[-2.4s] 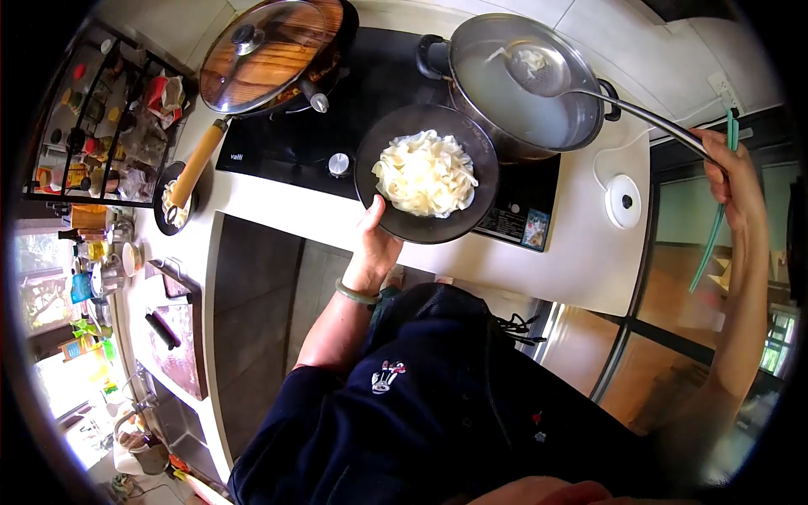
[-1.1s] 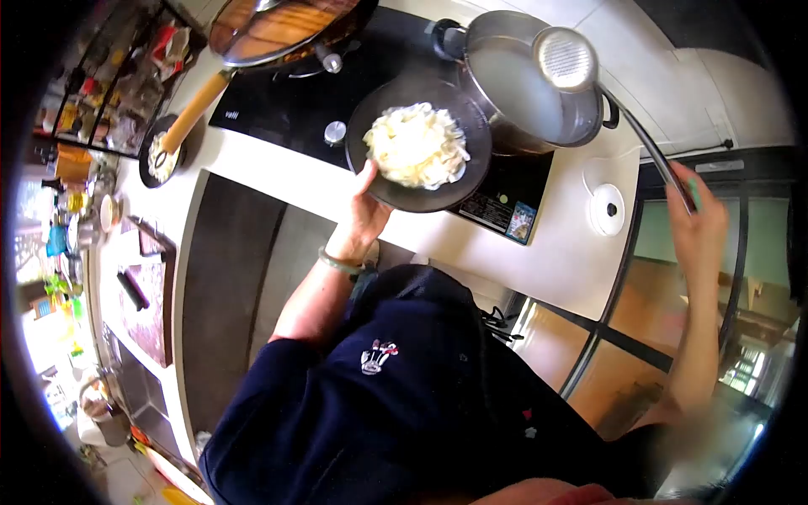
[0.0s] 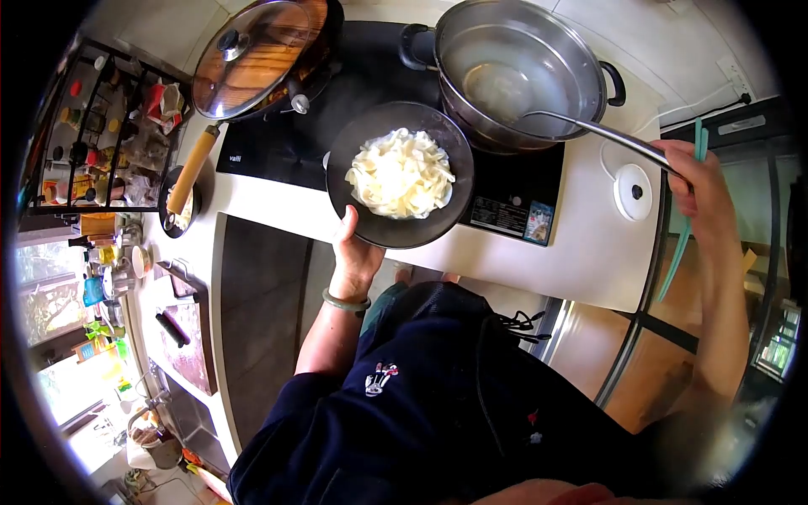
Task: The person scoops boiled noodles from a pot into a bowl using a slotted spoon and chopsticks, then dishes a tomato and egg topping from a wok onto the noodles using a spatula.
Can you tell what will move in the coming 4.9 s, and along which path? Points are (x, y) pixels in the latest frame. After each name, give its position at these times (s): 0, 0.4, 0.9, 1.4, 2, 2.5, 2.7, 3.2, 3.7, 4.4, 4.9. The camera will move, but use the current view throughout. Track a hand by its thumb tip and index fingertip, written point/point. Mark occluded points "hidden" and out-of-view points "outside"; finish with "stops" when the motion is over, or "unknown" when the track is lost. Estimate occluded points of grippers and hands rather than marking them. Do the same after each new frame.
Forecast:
large black bowl of noodles: (400, 174) (401, 174) (398, 175) (395, 177) (386, 185) (382, 216) (390, 217) (391, 218) (390, 216) (332, 262) (293, 270)
long metal slotted spoon: (574, 121) (592, 96) (596, 77) (600, 75) (596, 39) outside outside (479, 76) (505, 12) (729, 82) (654, 87)
pair of teal chopsticks: (689, 217) (721, 217) (743, 225) (749, 228) (773, 257) hidden (746, 117) (609, 73) (660, 78) (765, 203) (709, 158)
left hand: (347, 205)/(373, 183) (346, 206)/(372, 181) (345, 204)/(373, 184) (343, 206)/(371, 187) (344, 212)/(368, 191) (350, 259)/(363, 223) (368, 266)/(359, 229) (386, 270)/(368, 238) (380, 269)/(370, 230) (342, 328)/(329, 285) (304, 331)/(292, 288)
right hand: (674, 148)/(658, 149) (707, 143)/(693, 139) (737, 131)/(718, 127) (743, 130)/(726, 128) unknown

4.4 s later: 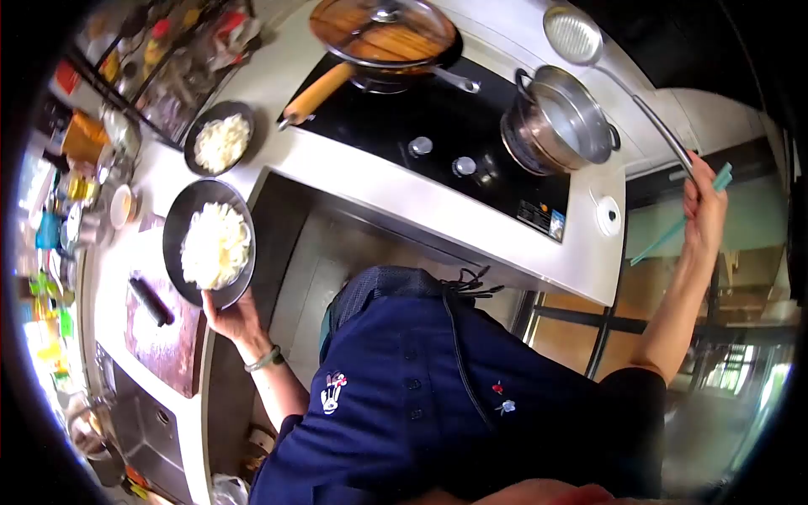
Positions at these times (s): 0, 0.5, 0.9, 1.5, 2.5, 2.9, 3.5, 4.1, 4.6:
large black bowl of noodles: (210, 244) (188, 245) (195, 258) (162, 272) (148, 257) (150, 261) stops
long metal slotted spoon: (626, 90) (540, 119) (547, 129) hidden (635, 189) stops
pair of teal chopsticks: (683, 220) (607, 184) (609, 137) (290, 14) (616, 67) (599, 57) (602, 58) (594, 54) (596, 54)
glass pot lid with knob: (384, 23) (384, 23) (384, 23) (271, 42) (576, 106) (571, 92) (570, 93) (559, 83) (562, 88)
left hand: (202, 291)/(208, 263) (182, 288)/(188, 261) (190, 302)/(194, 275) (160, 313)/(162, 292) (140, 302)/(148, 277) (143, 309)/(151, 283) stops
right hand: (697, 163)/(690, 152) (593, 124)/(589, 129) (587, 128)/(586, 142) (277, 29)/(301, 12) (597, 74)/(624, 81) (590, 65)/(611, 67) (592, 71)/(612, 74) (579, 59)/(600, 64) (582, 63)/(607, 68)

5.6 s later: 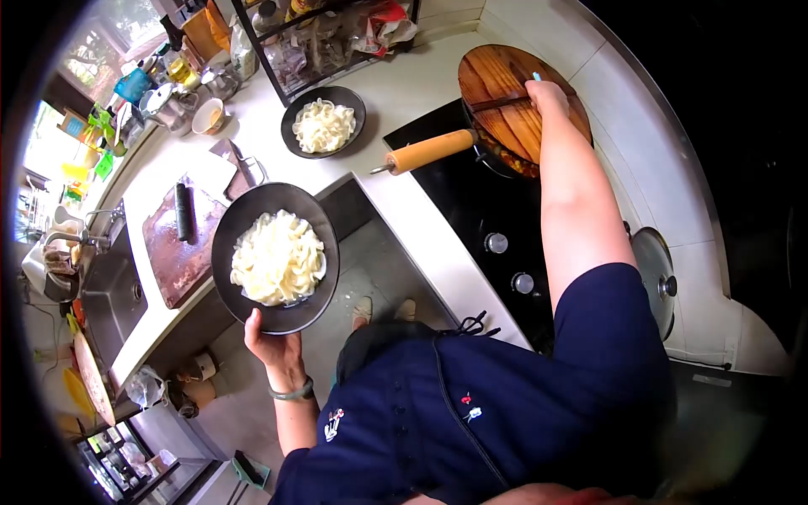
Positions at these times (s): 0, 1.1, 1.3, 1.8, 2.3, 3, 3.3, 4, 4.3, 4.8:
large black bowl of noodles: (275, 259) (273, 243) (275, 234) (280, 221) (336, 231) (429, 230) (430, 222) (445, 230) (446, 226) (452, 227)
pair of teal chopsticks: (537, 78) (517, 129) (470, 139) (447, 147) (567, 326) (627, 378) (622, 335) (517, 385) (524, 406) (522, 423)
round wooden wok lid: (520, 104) (486, 84) (457, 95) (441, 108) (464, 120) stops
long metal spatula: (569, 234) (569, 234) (569, 234) (569, 234) (569, 234) (593, 299) (577, 298) (541, 306) (557, 311) (523, 301)
left hand: (255, 311)/(260, 278) (251, 285)/(257, 256) (256, 273)/(261, 248) (258, 258)/(262, 234) (294, 254)/(309, 239) (386, 235)/(408, 225) (389, 228)/(407, 217) (414, 221)/(432, 216) (419, 216)/(437, 213) (423, 212)/(441, 207)
right hand: (530, 84)/(533, 100) (521, 71)/(511, 67) (472, 94)/(470, 97) (456, 107)/(453, 112) (530, 293)/(550, 290) (608, 345)/(617, 338) (606, 340)/(603, 343) (535, 354)/(530, 351) (547, 376)/(543, 370) (524, 393)/(525, 385)

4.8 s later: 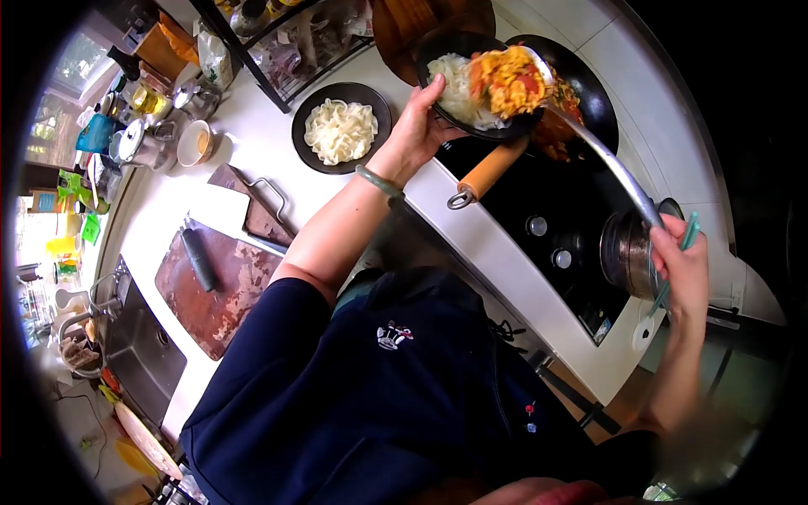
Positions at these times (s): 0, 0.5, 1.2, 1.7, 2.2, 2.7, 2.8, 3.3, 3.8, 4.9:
large black bowl of noodles: (477, 88) (485, 87) (467, 80) (467, 80) (477, 82) (476, 82) (472, 83) (473, 85) (450, 84) (458, 79)
pair of teal chopsticks: (673, 271) (681, 234) (695, 174) (629, 228) (680, 259) (683, 225) (674, 241) (691, 238) (712, 143) (637, 226)
long metal spatula: (591, 141) (599, 126) (642, 159) (605, 140) (635, 136) (585, 118) (584, 112) (612, 117) (655, 152) (610, 138)
left hand: (439, 75)/(456, 80) (443, 74)/(458, 80) (418, 76)/(442, 76) (420, 75)/(442, 78) (434, 72)/(452, 75) (432, 74)/(441, 77) (429, 75)/(441, 80) (425, 74)/(445, 79) (395, 85)/(422, 85) (399, 78)/(422, 78)
right hand: (656, 227)/(649, 223) (655, 219)/(662, 206) (680, 178)/(686, 188) (628, 177)/(620, 183) (682, 205)/(670, 210) (656, 209)/(660, 195) (652, 213)/(662, 193) (662, 220)/(670, 205) (703, 157)/(714, 157) (633, 171)/(628, 183)

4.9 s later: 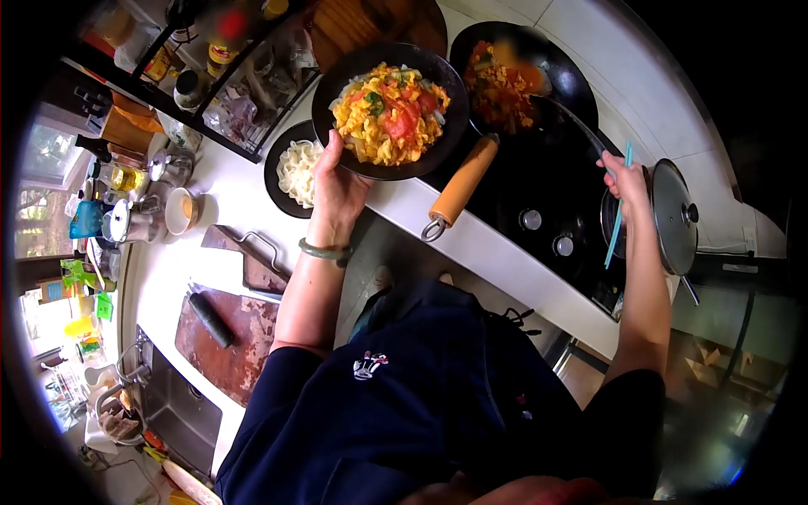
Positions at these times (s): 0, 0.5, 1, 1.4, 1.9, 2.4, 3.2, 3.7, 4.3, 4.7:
large black bowl of noodles: (390, 111) (402, 111) (401, 114) (401, 115) (371, 162) (282, 326) (210, 412) (212, 405) stops
pair of teal chopsticks: (620, 210) (650, 234) (642, 245) (644, 247) (637, 222) (674, 191) (207, 418) (223, 366) (204, 396) (202, 403)
long metal spatula: (574, 121) (588, 111) (509, 121) (535, 117) (593, 147) (581, 156) stops
left hand: (329, 131)/(356, 118) (349, 121)/(376, 112) (349, 123)/(377, 114) (348, 126)/(376, 116) (316, 199)/(344, 166) (262, 370)/(267, 327) (215, 433)/(210, 411) (216, 425)/(212, 404) (209, 424)/(209, 403) (208, 422)/(208, 404)
right hand: (605, 152)/(603, 166) (643, 168)/(633, 180) (612, 221)/(625, 204) (625, 206)/(616, 204) (624, 161)/(614, 175) (667, 145)/(659, 154) (192, 420)/(203, 410) (207, 353)/(215, 361) (185, 387)/(195, 388) (189, 400)/(198, 398)

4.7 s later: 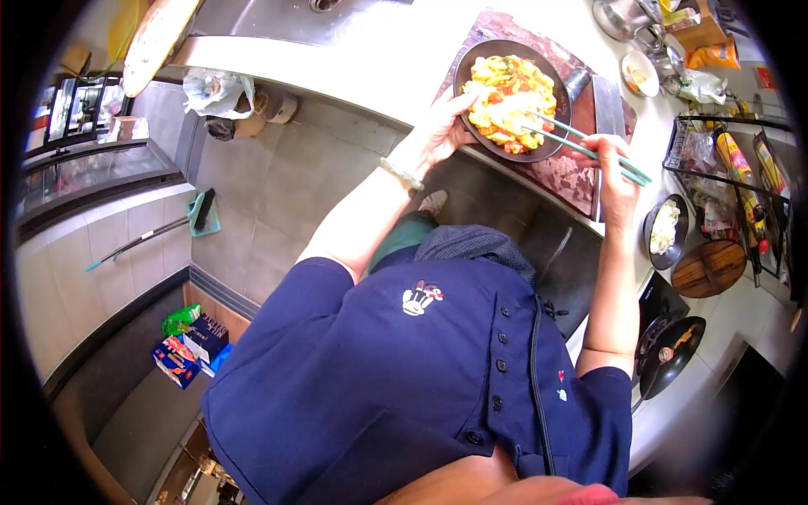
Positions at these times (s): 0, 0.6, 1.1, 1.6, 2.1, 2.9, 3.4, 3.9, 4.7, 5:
pair of teal chopsticks: (585, 145) (589, 114) (594, 125) (591, 125) (567, 100) (576, 121) (561, 139) (599, 126) (686, 203) (683, 301)
left hand: (473, 90)/(485, 87) (459, 73)/(471, 81) (438, 89)/(456, 94) (441, 96)/(459, 100) (442, 96)/(457, 98) (443, 95)/(457, 99) (444, 96)/(457, 99) (443, 94)/(456, 96) (744, 337)/(750, 291) (695, 457)/(713, 434)
right hand: (605, 139)/(589, 140) (617, 104)/(599, 106) (612, 113)/(598, 115) (611, 116)/(595, 117) (595, 88)/(574, 90) (616, 122)/(595, 121) (569, 131)/(560, 131) (621, 120)/(603, 119) (710, 283)/(697, 257) (690, 338)/(684, 315)

